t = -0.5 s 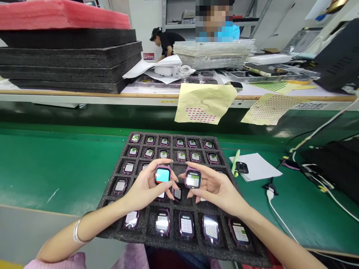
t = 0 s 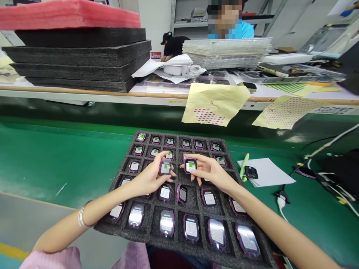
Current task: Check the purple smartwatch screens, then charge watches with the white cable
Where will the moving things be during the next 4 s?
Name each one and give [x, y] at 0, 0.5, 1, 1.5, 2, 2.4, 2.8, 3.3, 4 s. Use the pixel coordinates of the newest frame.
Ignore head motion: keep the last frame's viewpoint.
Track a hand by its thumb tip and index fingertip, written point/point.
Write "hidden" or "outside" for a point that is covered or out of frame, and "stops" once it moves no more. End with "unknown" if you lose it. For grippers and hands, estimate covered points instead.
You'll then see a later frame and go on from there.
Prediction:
purple smartwatch: [165, 167] [168, 169] [168, 174] [166, 171] stops
purple smartwatch: [191, 166] [189, 171] [186, 169] [186, 169] [181, 171] hidden hidden hidden hidden
purple smartwatch: [134, 166] [134, 166] [134, 166] [133, 166] [133, 166] [130, 160] [126, 160] [123, 176] [144, 188]
purple smartwatch: [151, 168] [151, 168] [151, 168] [151, 168] [151, 168] [151, 168] [154, 159] [160, 165] [176, 182]
left hand: [171, 176]/[172, 154] [172, 179]/[175, 162] [171, 186]/[175, 164] [153, 173]/[160, 164] [133, 170]/[139, 165] [137, 165]/[139, 154] [129, 158]/[140, 154] [128, 180]/[143, 161] [151, 183]/[158, 175]
right hand: [190, 172]/[184, 155] [190, 180]/[183, 159] [186, 179]/[180, 159] [186, 177]/[180, 159] [184, 175]/[178, 161] [161, 168]/[155, 162] [150, 162]/[149, 157] unknown

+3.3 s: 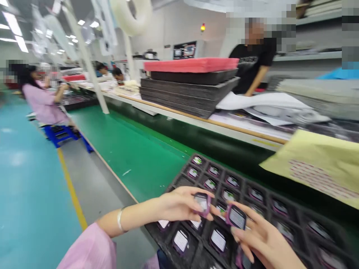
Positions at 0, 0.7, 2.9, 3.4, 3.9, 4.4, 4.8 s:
purple smartwatch: [202, 203] [217, 230] hidden hidden hidden [236, 230] [238, 240]
purple smartwatch: [223, 210] [261, 251] hidden hidden outside outside outside
left hand: [201, 209]/[214, 197] [221, 227]/[228, 223] unknown

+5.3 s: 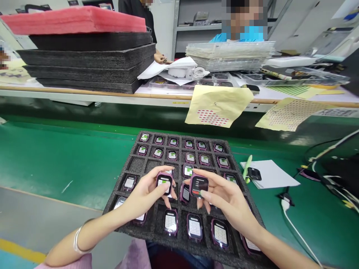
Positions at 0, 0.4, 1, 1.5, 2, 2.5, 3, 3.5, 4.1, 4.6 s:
purple smartwatch: [164, 185] [165, 184] [162, 184] [163, 183] [146, 174] [140, 162] stops
purple smartwatch: [199, 186] [199, 186] [199, 190] [196, 187] [162, 165] [151, 166] [151, 165] [151, 165] hidden hidden
purple smartwatch: [130, 182] [130, 182] [130, 182] [130, 182] [130, 182] [130, 182] [128, 181] [129, 181] [147, 175] [157, 178]
purple smartwatch: [150, 188] [150, 188] [150, 188] [150, 188] [150, 188] [150, 188] [148, 185] [149, 182] [180, 181] [186, 182]
left hand: [171, 183]/[175, 168] [175, 192]/[174, 168] [172, 182]/[173, 174] [174, 194]/[174, 169] [152, 182]/[150, 158] [142, 168]/[144, 156] [123, 184]/[128, 177] [125, 186]/[130, 177] [149, 187]/[153, 164] [160, 187]/[164, 166]
right hand: [199, 189]/[193, 170] [202, 188]/[194, 168] [203, 190]/[192, 173] [197, 197]/[190, 169] [162, 172]/[159, 156] [155, 174]/[153, 167] [147, 192]/[152, 182] [148, 190]/[146, 176] [178, 190]/[177, 170] [188, 175]/[181, 171]

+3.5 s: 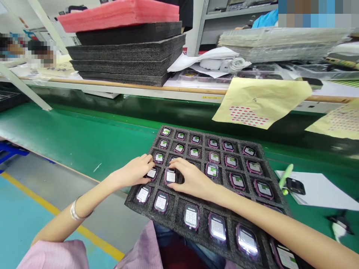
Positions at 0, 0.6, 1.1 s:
purple smartwatch: [151, 173] [175, 169] [184, 174]
purple smartwatch: [171, 176] [210, 181] [218, 183]
left hand: [147, 176]/[153, 169] [178, 181]/[182, 159] [188, 183]/[192, 163]
right hand: [171, 184]/[169, 170] [208, 189]/[206, 169] [221, 176]/[210, 171]

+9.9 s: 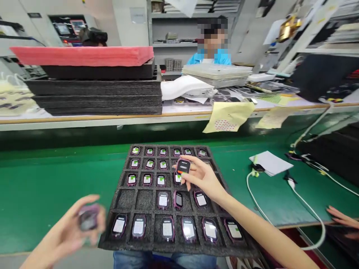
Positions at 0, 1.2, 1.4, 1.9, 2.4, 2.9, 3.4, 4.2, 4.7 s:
purple smartwatch: [89, 219] [158, 170] [159, 172] [159, 172] [159, 174] [158, 175] [156, 175] [148, 173] [119, 190]
purple smartwatch: [183, 167] [179, 168] [179, 168] [179, 170] [177, 170] [177, 172] [177, 173] [168, 173] [140, 185]
left hand: [91, 223]/[106, 197] [166, 176]/[163, 162] [166, 177]/[165, 163] [163, 173]/[165, 161] [166, 180]/[164, 161] [165, 182]/[164, 163] [163, 174]/[164, 165] [159, 180]/[154, 158] [126, 196]/[127, 177]
right hand: [183, 174]/[181, 157] [181, 172]/[178, 157] [181, 173]/[177, 157] [180, 170]/[177, 160] [179, 176]/[174, 159] [179, 173]/[174, 161] [181, 170]/[173, 163] [167, 181]/[165, 162] [139, 191]/[136, 177]

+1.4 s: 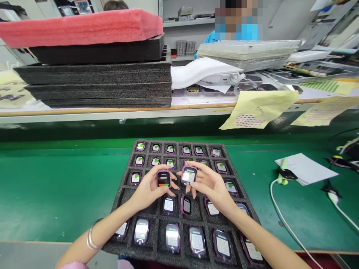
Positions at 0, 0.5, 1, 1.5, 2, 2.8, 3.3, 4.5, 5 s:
purple smartwatch: [164, 179] [164, 180] [163, 181] [163, 182] [160, 182] [151, 179] [120, 193] [120, 197] [120, 197]
purple smartwatch: [188, 176] [189, 177] [186, 177] [187, 179] [186, 181] [175, 179] [143, 189] [141, 191] [145, 183]
black foam compartment tray: [178, 192] [178, 192] [178, 192] [178, 192] [178, 192] [178, 192] [178, 192] [176, 191] [174, 177]
left hand: [172, 186]/[172, 167] [169, 180]/[172, 165] [173, 189]/[171, 165] [171, 191]/[171, 167] [169, 180]/[170, 168] [163, 189]/[159, 161] [127, 200]/[129, 178] [158, 254]/[159, 256] [158, 230]/[160, 232]
right hand: [191, 182]/[187, 161] [190, 178]/[186, 164] [189, 185]/[183, 163] [189, 182]/[183, 165] [192, 178]/[182, 168] [174, 190]/[172, 165] [140, 198]/[138, 180] [140, 204]/[137, 183] [144, 193]/[140, 174]

